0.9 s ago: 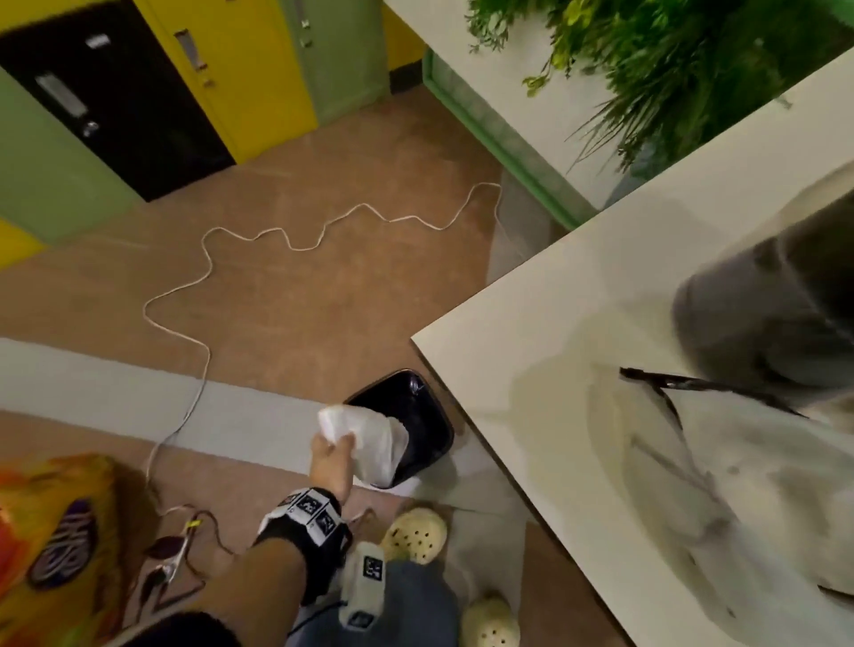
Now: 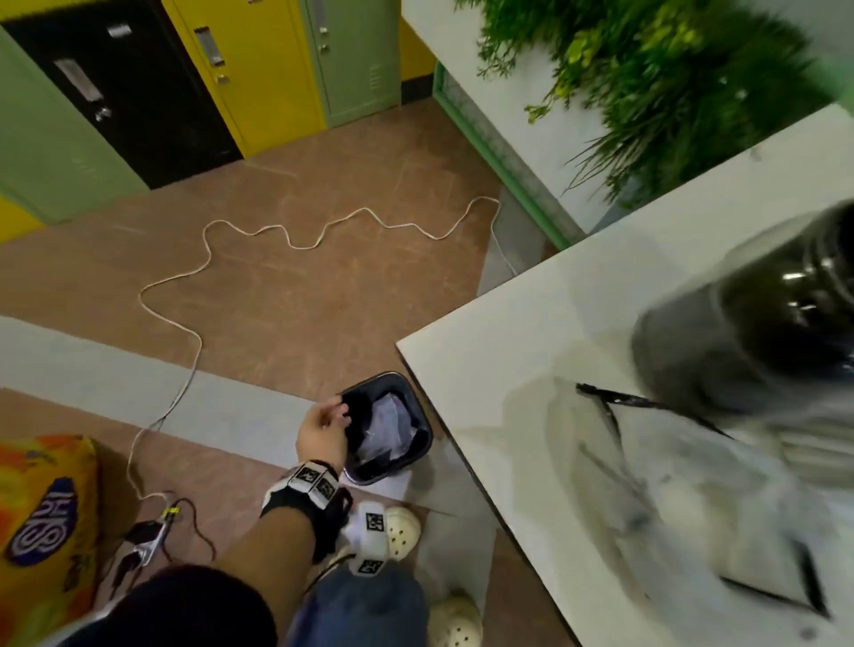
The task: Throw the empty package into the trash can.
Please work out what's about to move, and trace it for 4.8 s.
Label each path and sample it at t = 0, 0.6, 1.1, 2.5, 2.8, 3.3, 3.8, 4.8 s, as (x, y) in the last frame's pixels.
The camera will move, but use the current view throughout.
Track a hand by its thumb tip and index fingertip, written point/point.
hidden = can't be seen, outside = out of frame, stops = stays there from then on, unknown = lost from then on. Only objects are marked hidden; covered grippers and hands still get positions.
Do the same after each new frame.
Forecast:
frosted Dazy bag with black zipper: (701, 514) (701, 514) (661, 472) outside (753, 556) (768, 554) (802, 583) (701, 597)

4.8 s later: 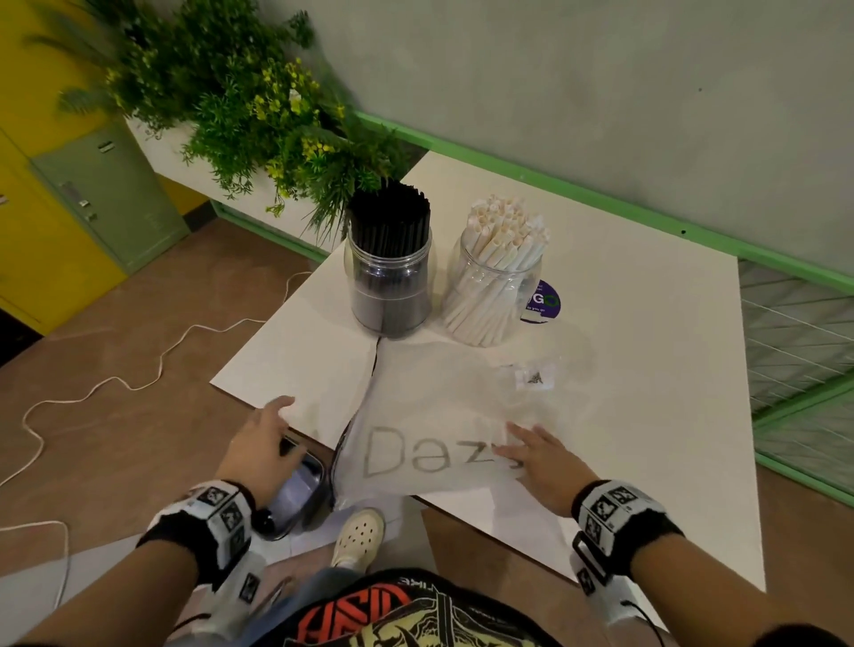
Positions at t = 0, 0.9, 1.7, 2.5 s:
frosted Dazy bag with black zipper: (438, 420) (419, 408) (430, 355) (443, 426)
left hand: (299, 449)/(292, 404) (345, 420)/(334, 384) (445, 366)/(440, 352) (463, 409)/(469, 406)
right hand: (516, 471)/(489, 444) (465, 458)/(461, 395) (433, 422)/(445, 338) (436, 451)/(452, 378)

